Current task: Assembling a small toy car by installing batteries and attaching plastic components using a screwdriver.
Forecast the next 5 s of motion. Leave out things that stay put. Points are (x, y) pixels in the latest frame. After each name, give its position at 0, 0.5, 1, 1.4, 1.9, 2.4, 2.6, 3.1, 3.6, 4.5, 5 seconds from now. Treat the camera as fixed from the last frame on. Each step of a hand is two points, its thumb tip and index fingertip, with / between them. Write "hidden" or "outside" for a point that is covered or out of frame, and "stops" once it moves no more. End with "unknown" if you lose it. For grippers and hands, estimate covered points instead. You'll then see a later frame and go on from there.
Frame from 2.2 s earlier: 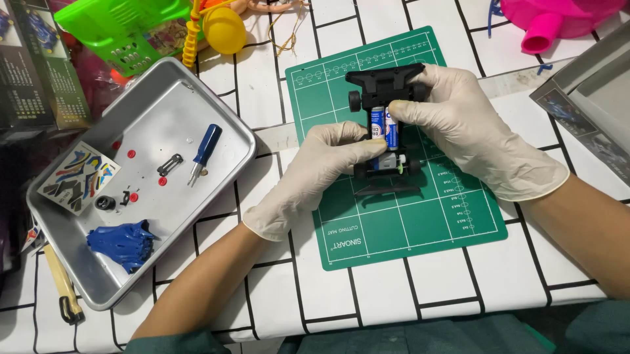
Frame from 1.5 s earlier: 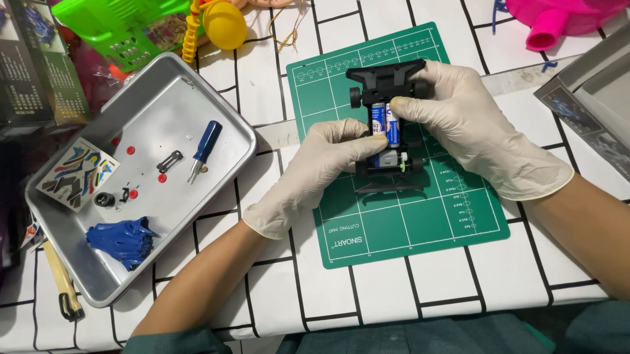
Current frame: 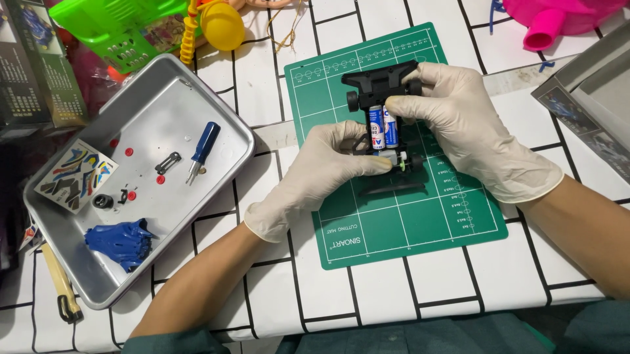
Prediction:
black toy car chassis: (383, 126) (382, 126) (381, 122) (383, 124) (382, 127) (386, 130) (387, 124) (388, 119) (376, 116) stops
blue and white AA battery: (390, 127) (389, 127) (388, 120) (390, 124) (389, 127) (392, 130) (394, 124) (394, 121) (381, 114) (426, 116) (420, 130)
blue and white AA battery: (376, 128) (375, 128) (374, 123) (375, 128) (375, 132) (378, 134) (380, 129) (379, 124) (368, 117) stops
left hand: (392, 167)/(384, 147) (392, 164)/(386, 144) (388, 158)/(383, 139) (397, 163)/(390, 130) (396, 165)/(386, 140) (400, 167)/(386, 144) (401, 161)/(390, 132) (400, 154)/(388, 148) (393, 146)/(383, 141) (390, 145)/(378, 145) (389, 146)/(370, 152)
right hand: (387, 104)/(390, 92) (383, 104)/(384, 83) (373, 113)/(384, 79) (366, 127)/(382, 85) (366, 131)/(382, 79) (370, 133)/(383, 80) (371, 126)/(387, 76) (373, 122)/(387, 57) (375, 102)/(386, 76) (434, 90)/(402, 90) (376, 118)/(367, 93)

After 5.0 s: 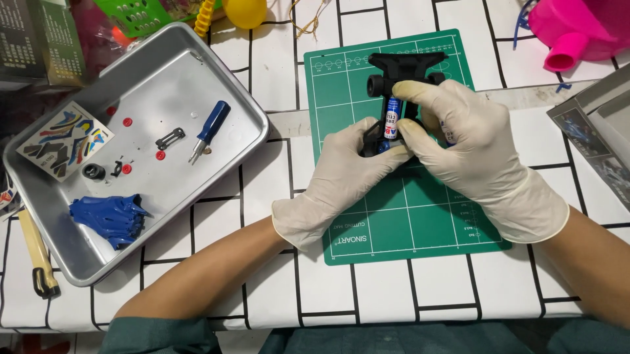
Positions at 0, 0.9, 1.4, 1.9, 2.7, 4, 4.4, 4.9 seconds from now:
black toy car chassis: (401, 114) (398, 113) (391, 107) (368, 145) (417, 71) (413, 108) (419, 107) (418, 109)
blue and white AA battery: (448, 133) (447, 125) (461, 99) (212, 114) hidden (255, 115) stops
blue and white AA battery: (392, 118) (401, 119) (432, 109) (195, 124) hidden (234, 118) stops
black plastic battery clip: (170, 139) (170, 139) (170, 139) (170, 139) (170, 132) (425, 109) stops
left hand: (413, 145)/(391, 150) (415, 149)/(399, 147) (400, 150)/(389, 115) (369, 154)/(371, 157) (404, 140)/(417, 123) (422, 143)/(410, 97) (423, 142)/(408, 88) (423, 143)/(403, 91)
right hand: (403, 116)/(399, 89) (397, 129)/(413, 99) (417, 106)/(415, 84) (196, 141)/(187, 135) (182, 118)/(182, 125) (436, 114)/(427, 102) (440, 108)/(427, 101) (432, 111)/(431, 97)

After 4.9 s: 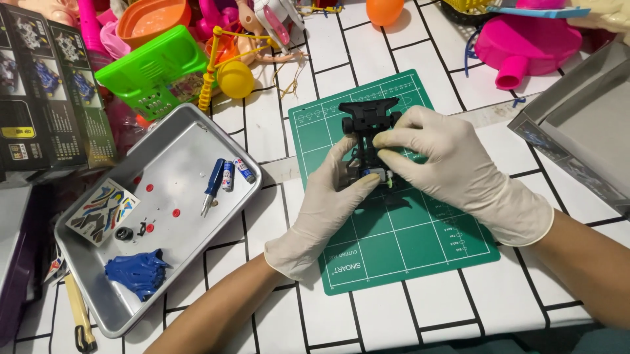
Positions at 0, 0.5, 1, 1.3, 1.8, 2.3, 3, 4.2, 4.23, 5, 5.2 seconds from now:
black toy car chassis: (370, 148) (371, 152) (372, 155) (373, 153) (374, 148) (374, 148) (377, 153) (376, 172) stops
black plastic battery clip: (374, 148) hidden hidden hidden hidden (374, 150) (376, 155) (376, 169) stops
left hand: (377, 176)/(360, 134) (382, 183)/(360, 140) (383, 183)/(362, 138) (379, 179)/(361, 135) (376, 177)/(363, 137) (375, 175)/(361, 136) (379, 183)/(368, 145) (176, 164)/(172, 154) (166, 167)/(163, 157) (131, 180)/(130, 163) (104, 189)/(103, 180)
right hand: (381, 148)/(377, 138) (376, 154)/(372, 148) (380, 153)/(373, 147) (379, 149)/(377, 141) (378, 140)/(377, 139) (380, 139)/(386, 135) (385, 150)/(377, 103) (381, 164)/(367, 124) stops

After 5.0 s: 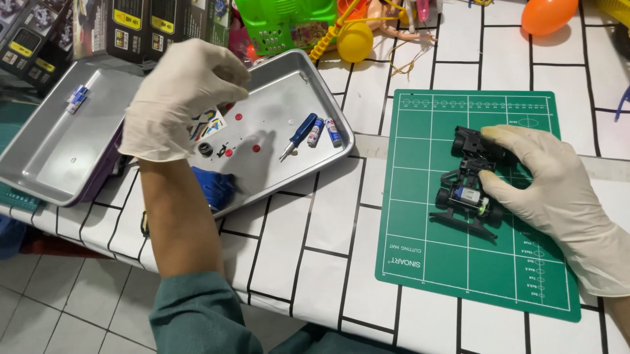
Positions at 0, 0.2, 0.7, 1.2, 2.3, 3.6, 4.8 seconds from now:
black toy car chassis: (472, 179) (471, 178) (470, 175) (470, 175) (467, 178) (493, 193) (468, 195)
blue car body shell: (212, 187) (212, 187) (212, 187) (212, 187) (200, 187) (510, 160) (473, 154)
left hand: (243, 99)/(247, 84) (218, 99)/(219, 90) (202, 163)/(210, 138) (207, 155)/(211, 141) (198, 203)/(209, 174) (555, 133)/(544, 93) (451, 153)/(449, 124)
right hand: (483, 177)/(485, 133) (484, 176)/(484, 131) (484, 171)/(482, 132) (485, 170)/(482, 131) (479, 176)/(477, 131) (508, 207)/(535, 156) (493, 203)/(487, 149)

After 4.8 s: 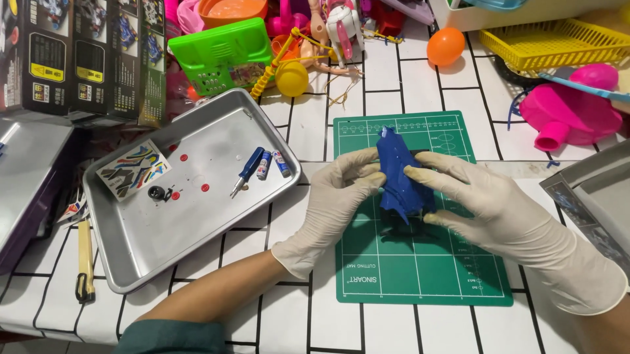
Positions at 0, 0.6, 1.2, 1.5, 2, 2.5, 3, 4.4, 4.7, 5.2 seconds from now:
black toy car chassis: (404, 214) (400, 193) (404, 191) (405, 189) (406, 189) (405, 186) (405, 185) (387, 158) (389, 159) (391, 171)
blue car body shell: (402, 177) (415, 189) (411, 187) (409, 186) (407, 185) (407, 183) (407, 182) (390, 167) (391, 170) (391, 181)
left hand: (382, 178)/(378, 152) (403, 211)/(398, 169) (406, 218)/(394, 161) (400, 220)/(392, 162) (403, 217)/(397, 172) (402, 218)/(396, 174) (404, 219)/(395, 174) (398, 192)/(346, 153) (393, 185)/(364, 133) (404, 193)/(388, 159)
right hand: (426, 218)/(411, 171) (442, 212)/(417, 181) (440, 208)/(415, 185) (436, 207)/(416, 179) (431, 212)/(414, 179) (430, 225)/(412, 181) (431, 224)/(415, 182) (424, 193)/(411, 180) (419, 195)/(411, 184) (409, 200)/(404, 194)

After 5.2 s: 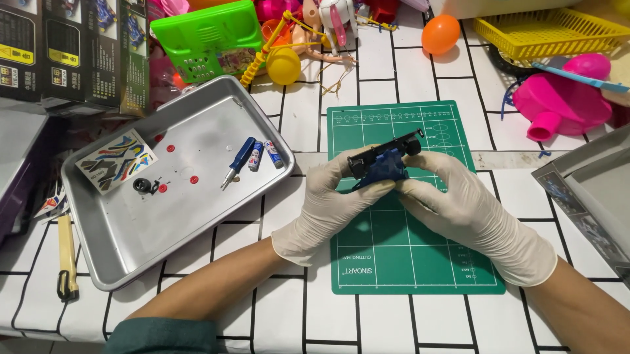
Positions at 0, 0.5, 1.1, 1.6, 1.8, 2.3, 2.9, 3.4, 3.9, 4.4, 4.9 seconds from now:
black toy car chassis: (385, 159) (379, 177) (371, 169) (369, 167) (370, 168) (371, 165) (372, 166) (374, 161) (367, 161) (367, 147) (366, 139)
blue car body shell: (384, 170) (381, 176) (373, 169) (371, 167) (372, 166) (373, 163) (373, 166) (376, 161) (371, 159) (371, 146) (371, 141)
left hand: (398, 182)/(382, 147) (394, 166)/(383, 160) (372, 153)/(367, 156) (372, 151)/(369, 150) (374, 150)/(370, 150) (372, 149)/(371, 146) (378, 161)/(374, 152) (380, 165)/(375, 145) (369, 165)/(370, 139) (369, 154)/(360, 135) (323, 142)/(321, 129)
right hand: (402, 189)/(398, 183) (390, 227)/(393, 175) (385, 214)/(383, 177) (379, 200)/(378, 174) (380, 201)/(379, 175) (378, 200)/(380, 174) (380, 203)/(381, 175) (384, 195)/(385, 171) (386, 193)/(392, 169) (214, 209)/(206, 209) (178, 176)/(172, 182)

